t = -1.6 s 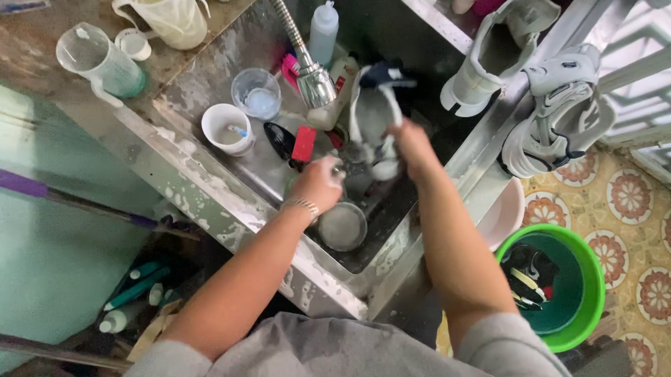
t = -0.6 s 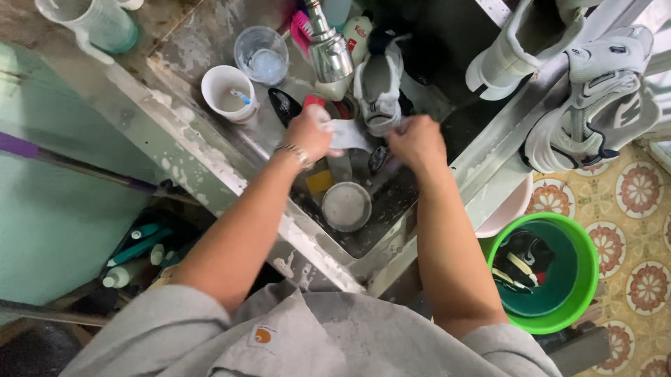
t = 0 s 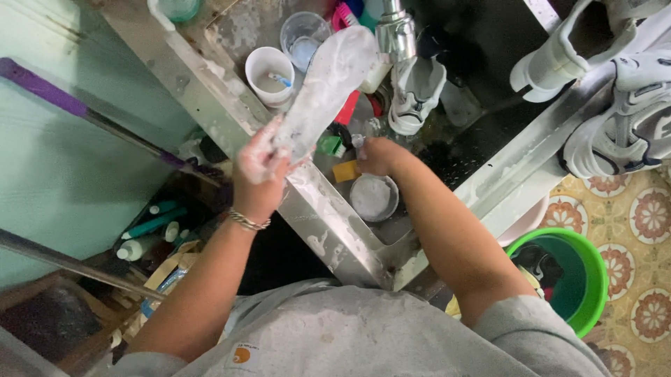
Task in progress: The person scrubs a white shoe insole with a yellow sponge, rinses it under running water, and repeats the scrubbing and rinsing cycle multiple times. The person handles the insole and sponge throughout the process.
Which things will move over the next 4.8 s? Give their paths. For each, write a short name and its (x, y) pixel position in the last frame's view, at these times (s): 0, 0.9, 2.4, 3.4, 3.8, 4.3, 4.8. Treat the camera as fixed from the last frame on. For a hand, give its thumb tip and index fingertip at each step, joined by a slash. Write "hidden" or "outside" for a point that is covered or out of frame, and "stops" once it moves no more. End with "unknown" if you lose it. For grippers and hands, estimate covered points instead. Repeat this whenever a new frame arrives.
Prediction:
white shoe insole: (323, 92) (307, 119) (429, 222) (434, 216) (428, 230) stops
yellow scrub brush: (347, 170) (359, 194) (465, 203) (415, 229) (460, 201) (424, 232) (433, 220)
left hand: (290, 150)/(284, 119) (293, 159)/(300, 133) (409, 263)/(427, 245) (409, 263)/(409, 256) (419, 269)/(424, 259) (416, 269)/(413, 263) (420, 269)/(411, 266)
right hand: (353, 163)/(366, 162) (358, 201)/(364, 190) (452, 204)/(455, 184) (412, 226)/(407, 210) (447, 202)/(449, 189) (415, 234)/(413, 221) (423, 218)/(426, 216)

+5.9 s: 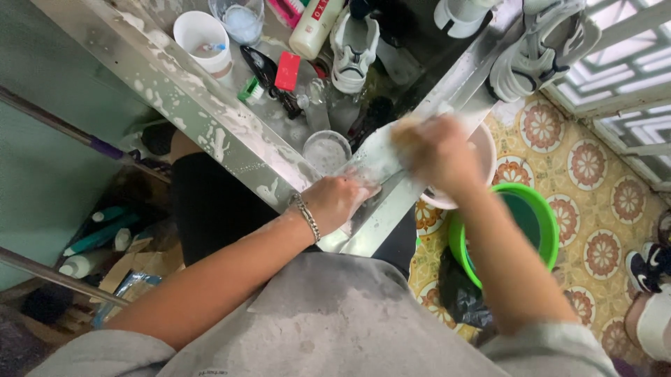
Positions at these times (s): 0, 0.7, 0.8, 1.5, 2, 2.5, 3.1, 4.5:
white shoe insole: (377, 159) (373, 164) (377, 160) (384, 151) (376, 162) (384, 159) (382, 160) (396, 149)
yellow scrub brush: (406, 136) (381, 142) (407, 112) (355, 152) (388, 128) (417, 120) (412, 133) (455, 106)
left hand: (368, 195)/(357, 202) (369, 201)/(366, 205) (367, 203)/(363, 206) (361, 200)/(360, 203) (356, 213)/(381, 189) (369, 199)/(382, 196) (360, 197)/(379, 193) (370, 194)/(389, 187)
right hand: (396, 161)/(405, 161) (375, 166)/(373, 152) (401, 131)/(401, 115) (361, 176)/(352, 163) (383, 128)/(388, 152) (420, 138)/(414, 123) (417, 155)/(419, 140) (446, 131)/(450, 118)

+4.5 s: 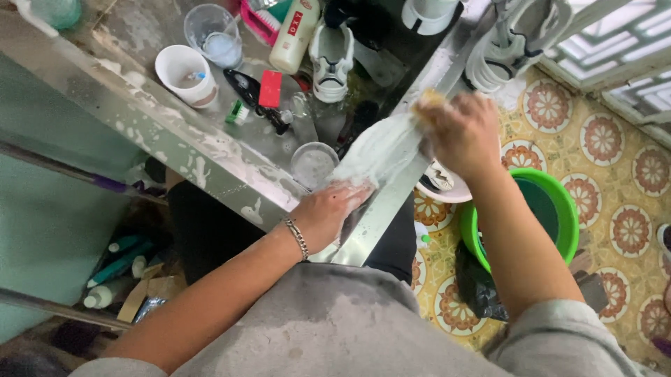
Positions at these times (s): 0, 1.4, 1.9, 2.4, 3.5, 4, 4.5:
white shoe insole: (373, 157) (363, 185) (367, 178) (371, 166) (373, 166) (367, 171) (371, 164)
yellow scrub brush: (429, 107) (390, 145) (383, 143) (358, 164) (414, 111) (388, 146) (397, 125)
left hand: (353, 205)/(371, 195) (339, 194)/(342, 182) (366, 210)/(364, 205) (361, 206)/(357, 208) (359, 212)/(365, 201) (356, 215)/(358, 207) (377, 192)/(370, 193)
right hand: (423, 132)/(426, 119) (391, 162)/(390, 138) (391, 162)/(380, 146) (363, 183)/(352, 169) (416, 127)/(411, 109) (391, 165)/(383, 154) (407, 140)/(405, 125)

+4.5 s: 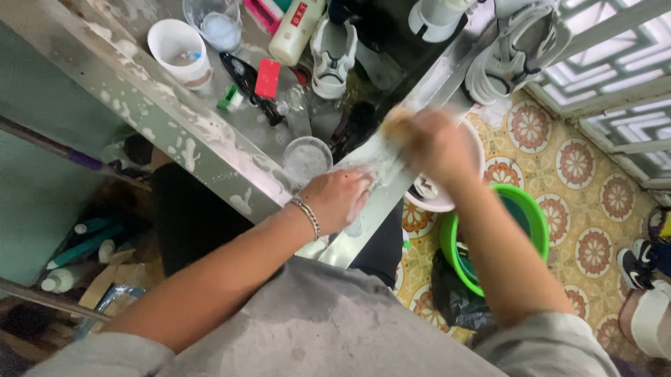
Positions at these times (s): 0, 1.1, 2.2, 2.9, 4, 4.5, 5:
white shoe insole: (369, 162) (352, 170) (348, 171) (350, 166) (326, 143) (294, 90) (295, 77)
yellow scrub brush: (397, 127) (375, 140) (381, 155) (390, 142) (356, 101) (331, 73) (345, 67)
left hand: (373, 192)/(365, 192) (366, 197)/(362, 195) (363, 195)/(362, 192) (352, 193)/(362, 188) (305, 161)/(317, 138) outside outside
right hand: (406, 142)/(405, 128) (383, 157)/(373, 150) (382, 174)/(374, 160) (393, 162)/(393, 151) (344, 129)/(356, 85) (305, 103)/(315, 86) (305, 93)/(319, 75)

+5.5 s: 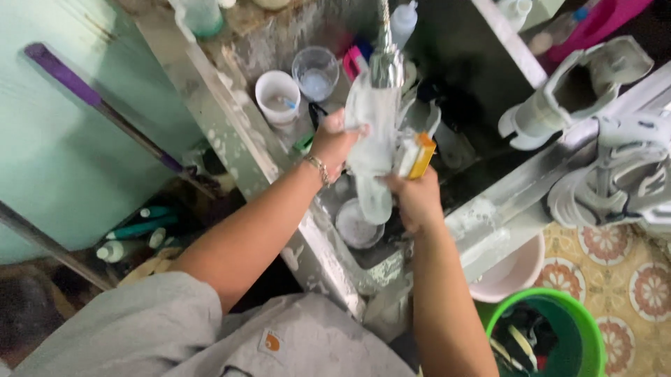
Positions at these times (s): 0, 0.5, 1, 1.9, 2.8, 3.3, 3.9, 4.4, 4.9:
white shoe insole: (370, 147) (376, 149) (382, 146) (382, 155) (385, 149) (424, 121) (405, 142) (367, 184) (337, 207)
yellow scrub brush: (416, 156) (417, 150) (427, 147) (429, 147) (431, 143) (465, 138) (457, 142) (465, 146) (374, 216)
left hand: (368, 127)/(360, 113) (379, 120)/(356, 109) (375, 129)/(378, 101) (365, 96)/(368, 109) (345, 5)/outside unknown
right hand: (381, 174)/(396, 156) (377, 175)/(390, 157) (387, 172)/(397, 161) (388, 177)/(397, 149) (394, 168)/(404, 152) (411, 154)/(436, 120) (418, 167)/(425, 133) (422, 158)/(439, 138) (365, 221)/(379, 192)

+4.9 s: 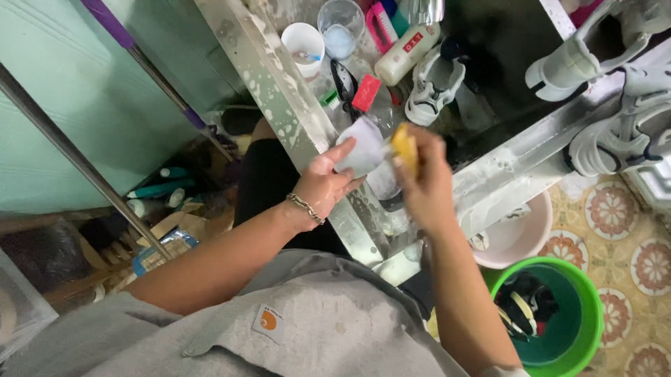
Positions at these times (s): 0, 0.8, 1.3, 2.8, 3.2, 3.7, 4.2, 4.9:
white shoe insole: (364, 150) (384, 138) (386, 139) (386, 165) (390, 152) (391, 145) (377, 141) (378, 131)
yellow scrub brush: (404, 152) (390, 168) (400, 165) (398, 167) (370, 177) (381, 169) (387, 168) (419, 162)
left hand: (354, 170)/(355, 138) (376, 182)/(370, 138) (377, 182)/(376, 141) (372, 202)/(388, 167) (367, 201)/(377, 171) (366, 198)/(371, 171) (372, 191)/(377, 154) (363, 193)/(363, 150)
right hand: (394, 157)/(409, 128) (374, 176)/(383, 164) (380, 177)/(388, 167) (388, 177)/(394, 164) (363, 187)/(370, 174) (368, 183)/(375, 176) (370, 186)/(377, 178) (411, 154)/(429, 147)

